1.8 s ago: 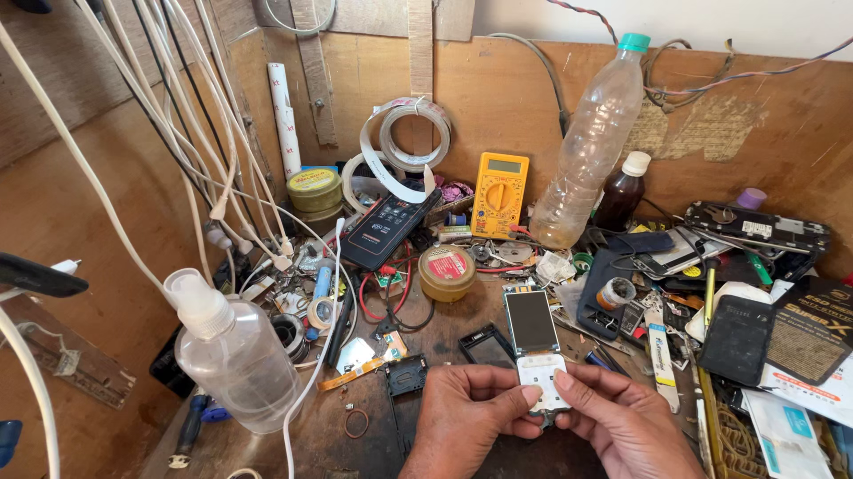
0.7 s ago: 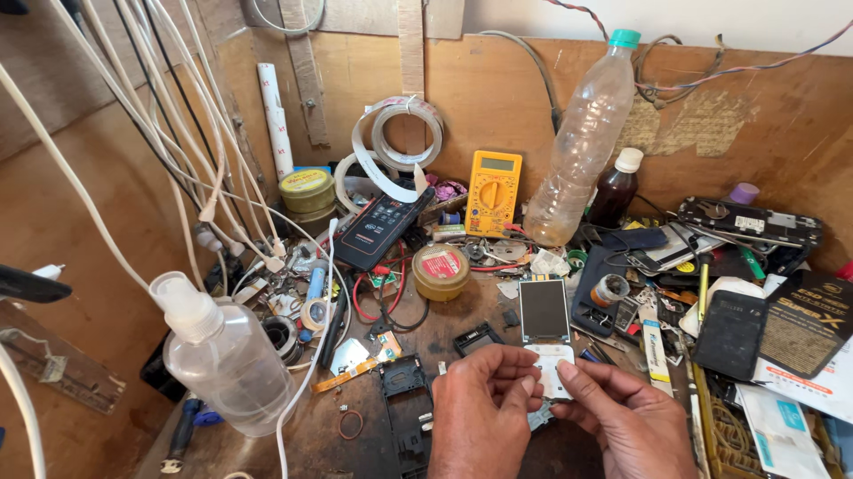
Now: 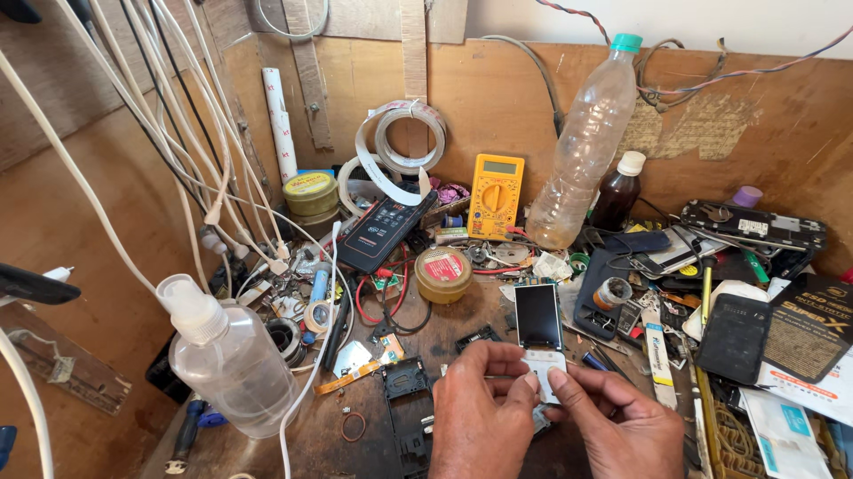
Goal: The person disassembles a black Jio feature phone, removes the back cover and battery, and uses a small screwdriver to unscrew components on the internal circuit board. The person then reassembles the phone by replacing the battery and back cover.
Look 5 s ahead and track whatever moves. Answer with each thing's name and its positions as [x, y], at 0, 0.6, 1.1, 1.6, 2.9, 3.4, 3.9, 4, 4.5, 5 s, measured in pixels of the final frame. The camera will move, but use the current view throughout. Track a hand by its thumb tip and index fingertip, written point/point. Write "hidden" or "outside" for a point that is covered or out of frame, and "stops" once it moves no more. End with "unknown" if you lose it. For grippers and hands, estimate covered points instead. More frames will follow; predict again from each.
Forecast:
phone circuit board with screen: [541, 343] [528, 345] [502, 337] [513, 350] [514, 351] [513, 351] [522, 354] [522, 355] [545, 371] [574, 379]
left hand: [528, 378]/[518, 356] [535, 371]/[501, 321] [516, 357]/[495, 331] [511, 358]/[510, 335] [511, 362]/[504, 335] [511, 362]/[503, 335] [520, 367]/[504, 344] [522, 367]/[512, 343] [452, 338]/[450, 319] [506, 371]/[464, 322]
right hand: [557, 379]/[561, 369] [549, 385]/[551, 371] [516, 395]/[522, 371] [597, 354]/[577, 359] [571, 381]/[558, 379] [562, 382]/[553, 378] [564, 381]/[557, 386] [564, 381]/[558, 387] [587, 394]/[582, 397] [615, 406]/[611, 411]

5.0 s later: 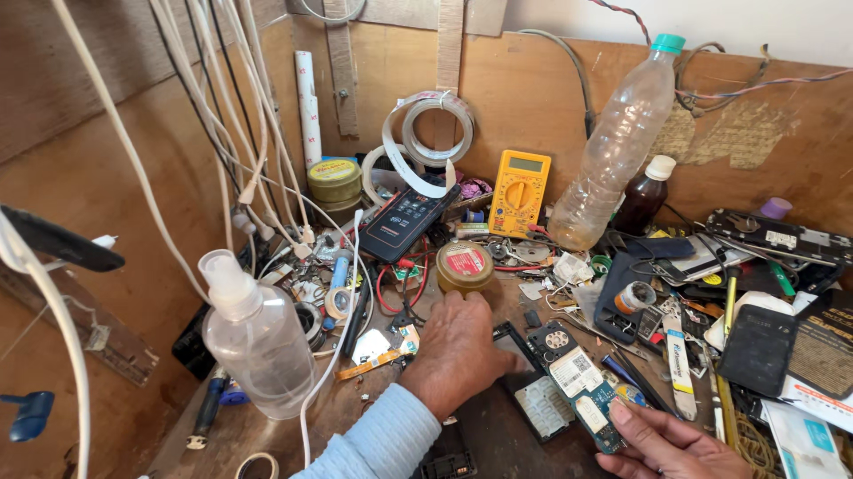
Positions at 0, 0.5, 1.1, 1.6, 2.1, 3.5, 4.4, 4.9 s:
phone circuit board with screen: [582, 382] [578, 383] [548, 374] [542, 371] stops
left hand: [518, 370]/[477, 318] [515, 378]/[478, 330] [487, 333]/[500, 323] [486, 333]/[504, 323] [486, 334]/[505, 323] [489, 335]/[508, 324] [519, 350]/[517, 322] [518, 352]/[517, 325]
right hand: [623, 412]/[618, 416] [618, 413]/[614, 418] [592, 397]/[590, 399] [583, 391]/[580, 392] [581, 386]/[577, 388] [579, 380]/[583, 382] [572, 375]/[579, 377] [570, 382]/[577, 380]

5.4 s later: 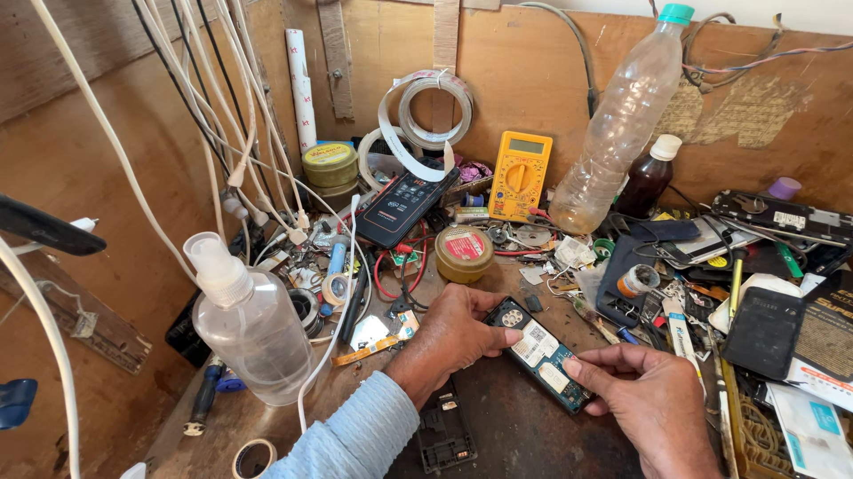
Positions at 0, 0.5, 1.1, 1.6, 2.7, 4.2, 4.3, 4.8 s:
left hand: [519, 338]/[518, 311] [518, 337]/[516, 309] [517, 337]/[517, 305] [516, 338]/[518, 306] [515, 337]/[512, 303] [544, 338]/[536, 331] [545, 343]/[538, 332] [569, 319]/[560, 314]
right hand: [570, 366]/[578, 363] [569, 361]/[578, 362] [572, 361]/[579, 361] [569, 361]/[579, 361] [571, 362]/[591, 362] [604, 331]/[579, 329] stops

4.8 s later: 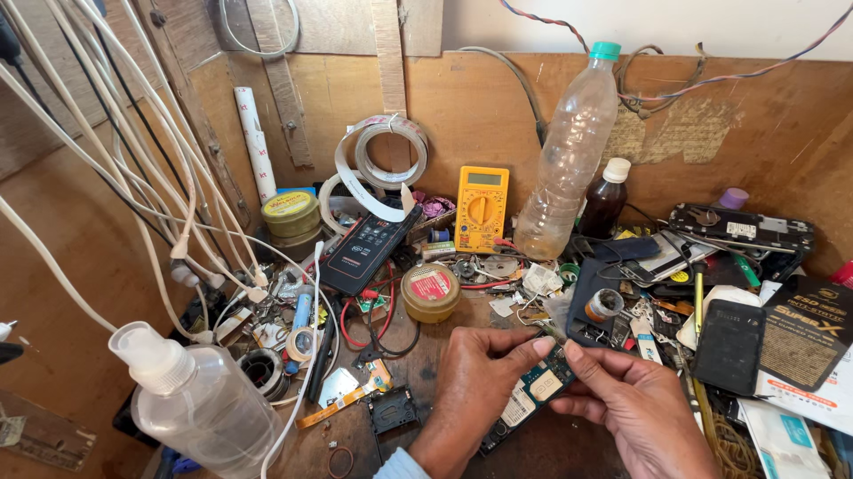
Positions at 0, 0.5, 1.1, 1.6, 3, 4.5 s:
left hand: [545, 345]/[537, 340] [554, 347]/[539, 334] [552, 350]/[542, 342] [542, 348]/[537, 345] [533, 368]/[532, 351] [511, 350]/[501, 328]
right hand: [578, 354]/[561, 357] [578, 355]/[564, 360] [572, 361]/[560, 364] [570, 365]/[553, 363] [549, 369]/[542, 374] [531, 407]/[532, 398]

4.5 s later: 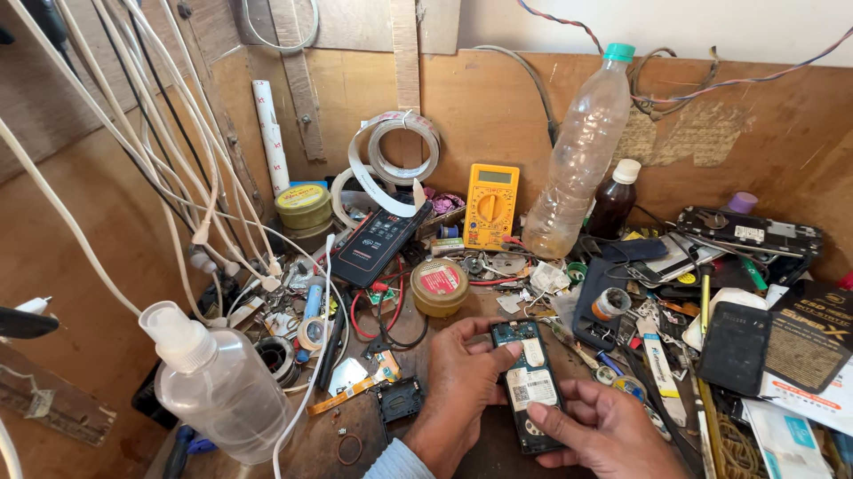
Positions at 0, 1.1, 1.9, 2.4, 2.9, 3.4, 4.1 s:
black Jio phone front housing with keypad: [529, 386] [522, 382] [518, 375] [513, 387] [518, 394] [521, 394] [538, 342]
left hand: [516, 347]/[507, 326] [506, 345]/[490, 326] [497, 338]/[480, 321] [515, 347]/[498, 333] [514, 352]/[508, 338] [513, 341]/[508, 328] [517, 362]/[521, 341]
right hand: [534, 404]/[535, 395] [558, 387]/[544, 388] [552, 397]/[549, 385] [544, 416]/[545, 393] [539, 387]/[536, 378] [545, 383]/[538, 382] [619, 332]/[566, 363]

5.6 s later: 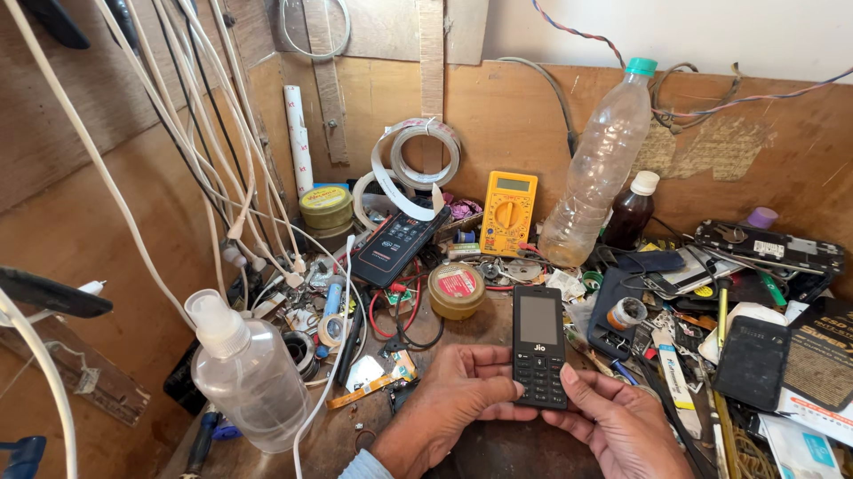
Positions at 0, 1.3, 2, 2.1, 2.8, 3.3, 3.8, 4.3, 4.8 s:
left hand: [520, 386]/[535, 362] [532, 396]/[534, 360] [545, 402]/[540, 373] [545, 397]/[542, 375] [531, 382]/[534, 363] [531, 390]/[537, 363] [521, 359]/[521, 354] [522, 365]/[522, 360] [525, 364]/[523, 359]

